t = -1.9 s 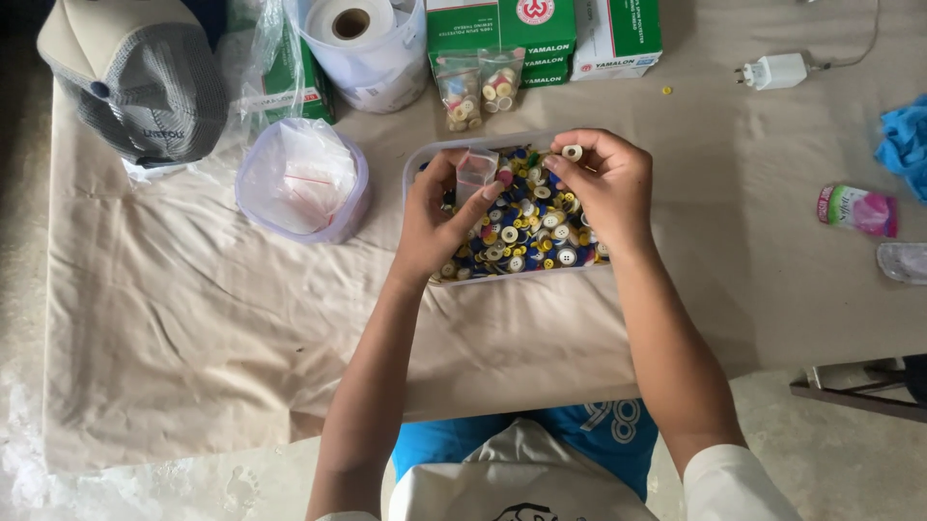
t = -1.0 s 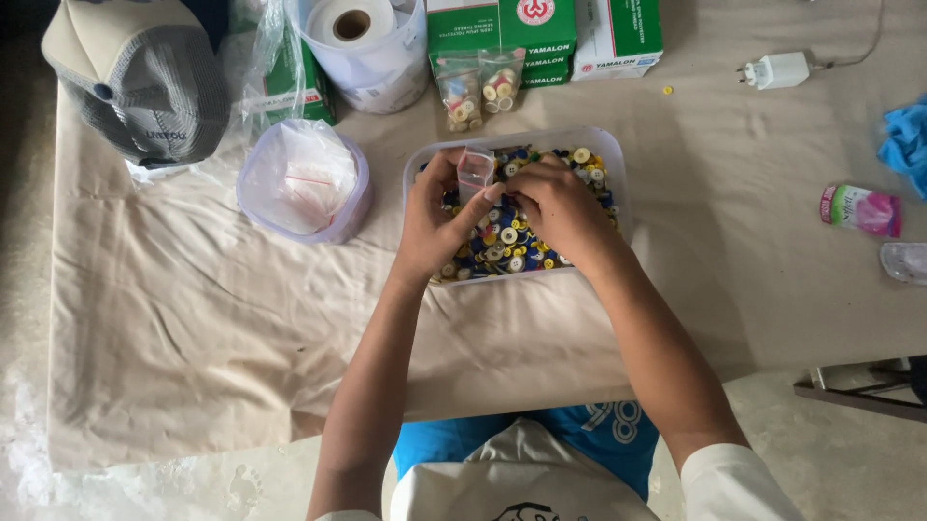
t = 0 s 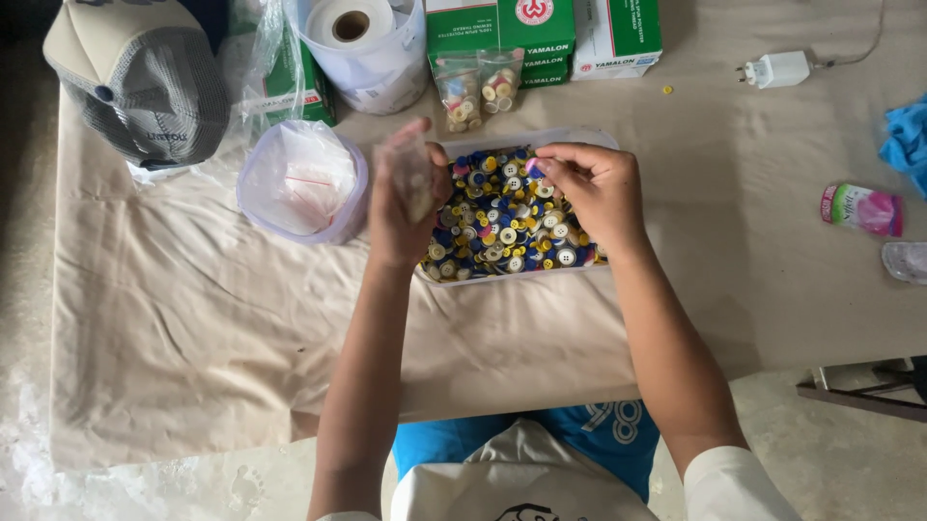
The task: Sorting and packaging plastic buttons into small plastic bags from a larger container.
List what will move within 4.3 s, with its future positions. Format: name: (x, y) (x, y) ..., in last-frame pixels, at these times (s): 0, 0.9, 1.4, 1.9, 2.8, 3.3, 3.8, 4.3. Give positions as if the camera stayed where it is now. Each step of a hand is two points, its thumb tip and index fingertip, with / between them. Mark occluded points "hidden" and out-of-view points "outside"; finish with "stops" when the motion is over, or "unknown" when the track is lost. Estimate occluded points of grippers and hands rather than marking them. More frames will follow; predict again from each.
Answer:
small clear zip bag of buttons: (407, 174) (496, 201) (473, 198) (494, 165) (494, 168) (498, 177) (489, 173) (460, 158)
left hand: (373, 158)/(422, 121) (519, 219)/(488, 182) (494, 188)/(467, 195) (505, 197)/(483, 200) (498, 196)/(487, 181) (503, 205)/(495, 180) (499, 182)/(498, 191) (467, 167)/(472, 163)
right hand: (544, 161)/(538, 151) (507, 177)/(500, 159) (483, 221)/(481, 178) (500, 200)/(505, 199) (509, 183)/(504, 187) (512, 191)/(503, 180) (498, 213)/(501, 203) (540, 163)/(525, 154)

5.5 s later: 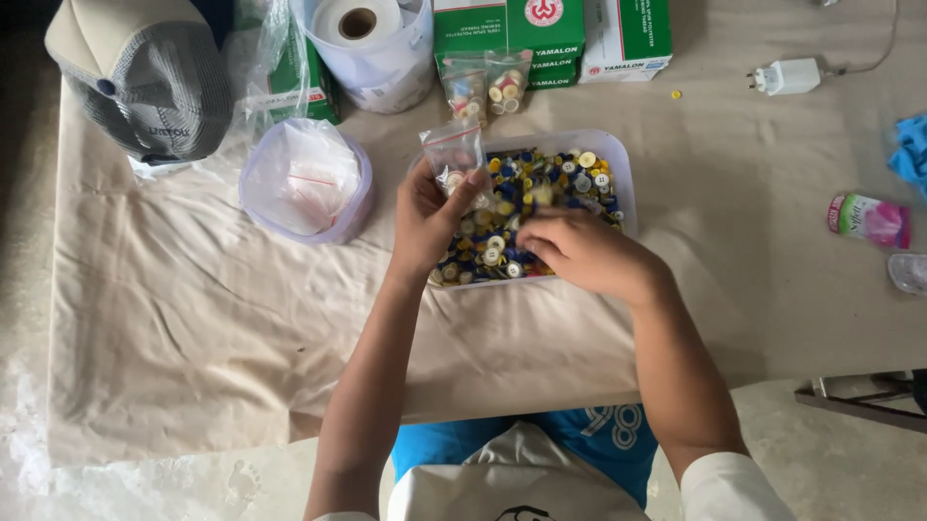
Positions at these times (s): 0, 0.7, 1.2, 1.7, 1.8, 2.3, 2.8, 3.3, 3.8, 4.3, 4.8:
small clear zip bag of buttons: (456, 159) (449, 157) (448, 156) (450, 158) (452, 159) (460, 163) (475, 178) (483, 183) (497, 195) stops
small white button: hidden hidden hidden (535, 192) (536, 189) (533, 190) (530, 188) (545, 162) (521, 175) hidden hidden
left hand: (490, 171)/(479, 166) (476, 168)/(469, 162) (479, 168)/(471, 161) (478, 168)/(472, 163) (477, 166)/(472, 159) (482, 175)/(476, 170) (487, 180)/(484, 182) (502, 191)/(484, 196) (514, 211)/(499, 197) (515, 209)/(508, 200) (520, 221)/(507, 199)
right hand: (528, 235)/(526, 249) (519, 224)/(503, 222) (534, 201)/(519, 181) (541, 187)/(523, 178) (545, 191)/(524, 178) (541, 190)/(531, 184) (538, 190)/(533, 181) (551, 164)/(552, 155) (531, 170)/(525, 163) (571, 166)/(527, 135) (555, 153)/(529, 153)

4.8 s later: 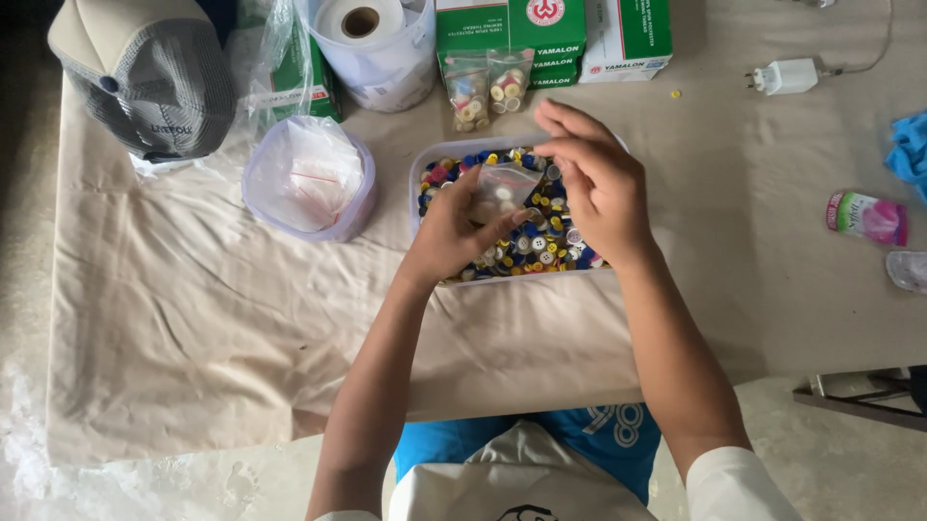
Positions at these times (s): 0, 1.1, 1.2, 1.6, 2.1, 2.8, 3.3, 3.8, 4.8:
small clear zip bag of buttons: (503, 192) (465, 164) (463, 166) (483, 174) (498, 177) (471, 163) (472, 159) (469, 159) (430, 149)
left hand: (525, 219)/(512, 197) (505, 195)/(485, 159) (505, 184)/(496, 156) (517, 198)/(507, 172) (516, 204)/(494, 189) (496, 173)/(474, 184) (493, 173)/(469, 181) (493, 173)/(465, 188) (452, 153)/(444, 183)
right hand: (560, 151)/(534, 151) (522, 185)/(515, 163) (513, 192)/(509, 167) (511, 192)/(510, 194) (506, 205)/(514, 204) (515, 205)/(505, 187) (541, 167)/(521, 155) (529, 169)/(524, 168) (528, 181)/(506, 174)

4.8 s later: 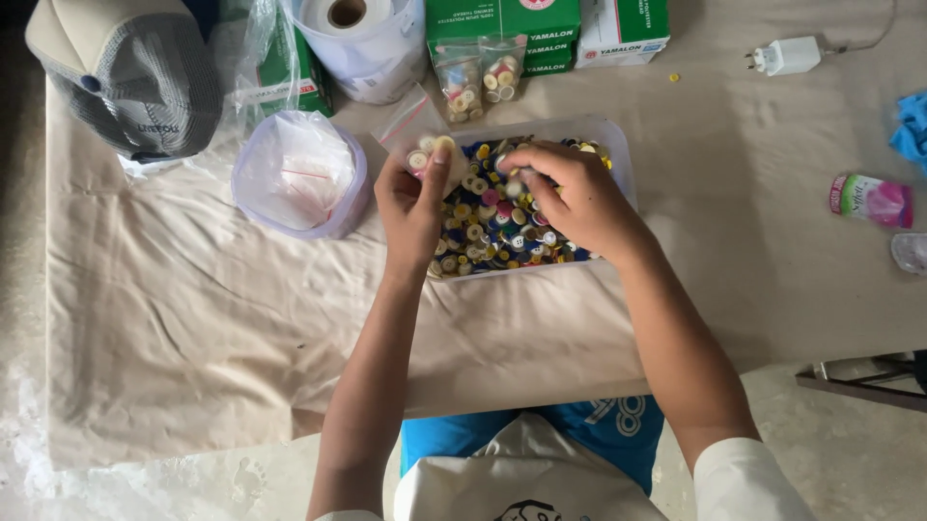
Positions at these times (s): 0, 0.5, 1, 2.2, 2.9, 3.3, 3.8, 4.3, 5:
small clear zip bag of buttons: (422, 142) (412, 139) (416, 139) (435, 147) (463, 156) (473, 163) (472, 168) (481, 186) (500, 188)
left hand: (445, 145)/(437, 176) (433, 141)/(427, 180) (439, 140)/(432, 176) (459, 150)/(446, 187) (484, 161)/(475, 181) (488, 158)/(492, 148) (473, 163)/(487, 128) (504, 187)/(499, 157) (523, 204)/(508, 161)
right hand: (523, 172)/(500, 166) (487, 221)/(481, 194) (533, 152)/(526, 134) (533, 177)/(528, 173) (540, 153)/(517, 146) (541, 152)/(517, 149) (534, 169)/(521, 161) (542, 141)/(531, 134) (529, 172)/(512, 149)

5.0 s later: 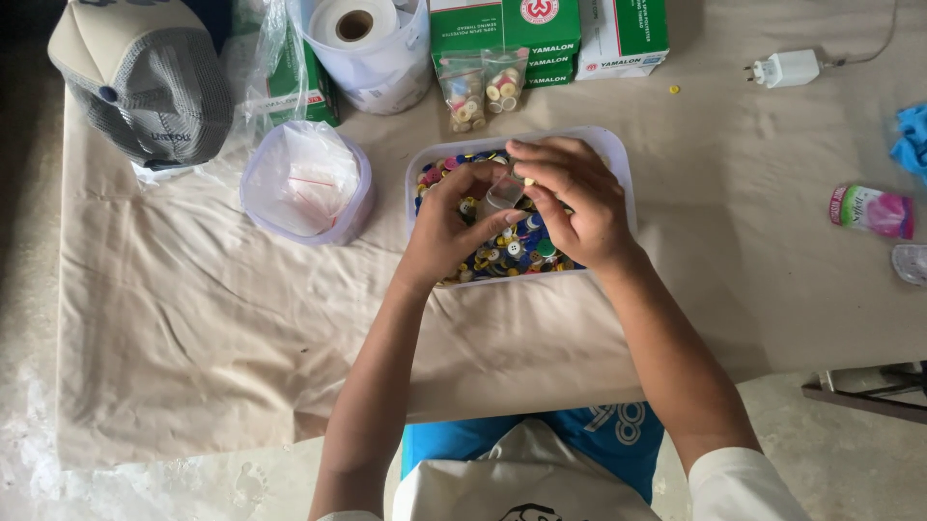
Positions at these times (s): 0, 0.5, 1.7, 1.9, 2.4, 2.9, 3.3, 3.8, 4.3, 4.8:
small clear zip bag of buttons: (500, 198) (483, 213) (491, 187) (491, 179) (517, 173) (504, 172) (505, 186) (500, 182) (490, 177) (449, 167)
left hand: (521, 214)/(507, 172) (505, 203)/(468, 207) (491, 182)/(488, 190) (490, 176)/(489, 189) (512, 206)/(500, 198) (515, 200)/(484, 196) (518, 204)/(501, 193) (503, 194)/(489, 197) (486, 184)/(482, 179) (427, 159)/(431, 151)
right hand: (527, 183)/(510, 161) (491, 241)/(488, 182) (512, 198)/(516, 181) (496, 213)/(507, 205) (511, 210)/(514, 195) (507, 189)/(518, 210) (514, 192)/(527, 203) (511, 199)/(520, 204) (534, 158)/(534, 152) (511, 210)/(498, 184)

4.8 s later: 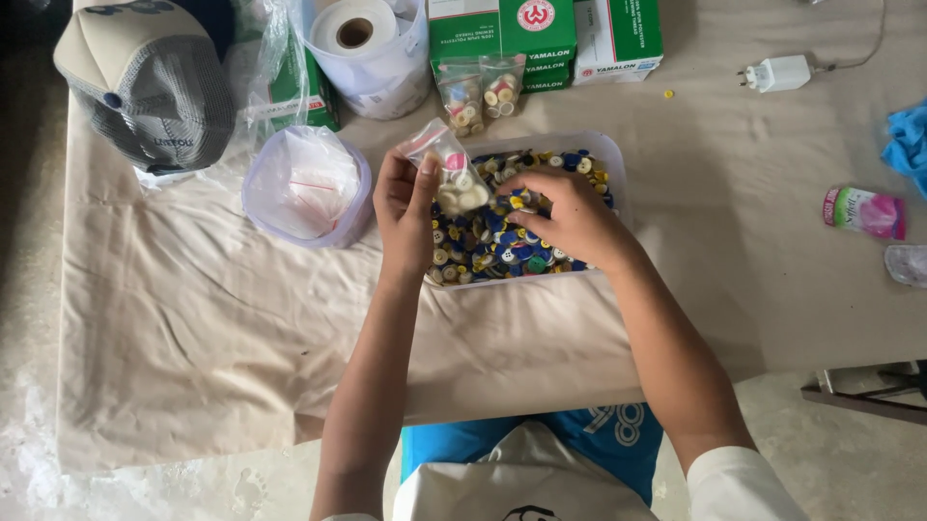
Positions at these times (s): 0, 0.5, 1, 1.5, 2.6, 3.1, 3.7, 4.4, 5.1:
small clear zip bag of buttons: (448, 169) (451, 170) (430, 166) (432, 164) (438, 165) (438, 166) (450, 167) (494, 197) (492, 209)
large white button: hidden hidden hidden hidden hidden (536, 170) (527, 190) (529, 166) (518, 183)
left hand: (426, 162)/(430, 154) (438, 162)/(445, 172) (406, 158)/(423, 135) (413, 158)/(431, 139) (422, 158)/(439, 150) (425, 160)/(440, 148) (441, 165)/(455, 141) (484, 186)/(513, 180) (476, 191)/(509, 186)
right hand: (509, 212)/(497, 187) (528, 180)/(506, 163) (524, 175)/(520, 155) (524, 190)/(524, 158) (527, 194)/(514, 197) (537, 174)/(527, 152) (531, 189)/(519, 182) (538, 173)/(531, 173) (503, 191)/(490, 173)

